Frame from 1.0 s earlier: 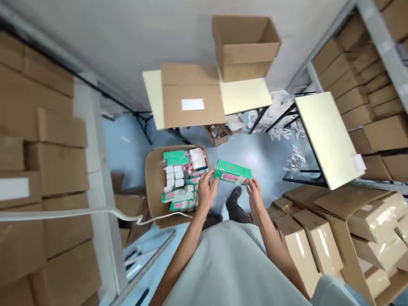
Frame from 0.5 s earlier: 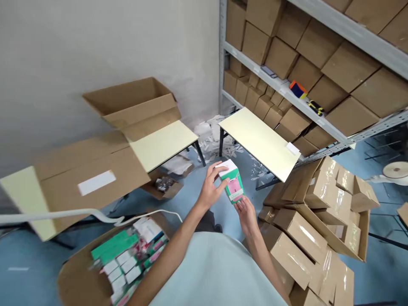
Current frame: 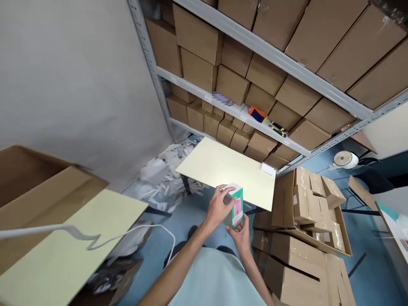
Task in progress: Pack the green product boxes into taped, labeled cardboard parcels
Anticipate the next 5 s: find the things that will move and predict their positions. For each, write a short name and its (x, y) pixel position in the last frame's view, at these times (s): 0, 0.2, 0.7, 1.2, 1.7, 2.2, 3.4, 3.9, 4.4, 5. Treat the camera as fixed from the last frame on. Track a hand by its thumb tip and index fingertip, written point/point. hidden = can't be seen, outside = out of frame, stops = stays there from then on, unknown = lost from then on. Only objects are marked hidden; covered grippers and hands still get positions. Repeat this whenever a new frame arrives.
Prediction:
green and pink product box: (235, 206) (235, 186) (239, 158) (234, 144) (231, 135) (229, 136) (226, 135) (229, 139) (225, 135) (232, 139)
left hand: (232, 197)/(234, 189) (235, 178)/(232, 168) (235, 166)/(232, 164) (233, 153)/(226, 151) (223, 139)/(222, 142) (225, 142)/(222, 141) (222, 144)/(219, 141) (222, 142)/(222, 144) (222, 141)/(220, 142) (226, 141)/(224, 144)
right hand: (226, 225)/(239, 213) (229, 204)/(240, 199) (236, 165)/(235, 167) (235, 144)/(245, 143) (233, 134)/(243, 134) (230, 135)/(242, 134) (228, 135)/(236, 133) (231, 141)/(236, 137) (228, 136)/(235, 134) (232, 140)/(236, 137)

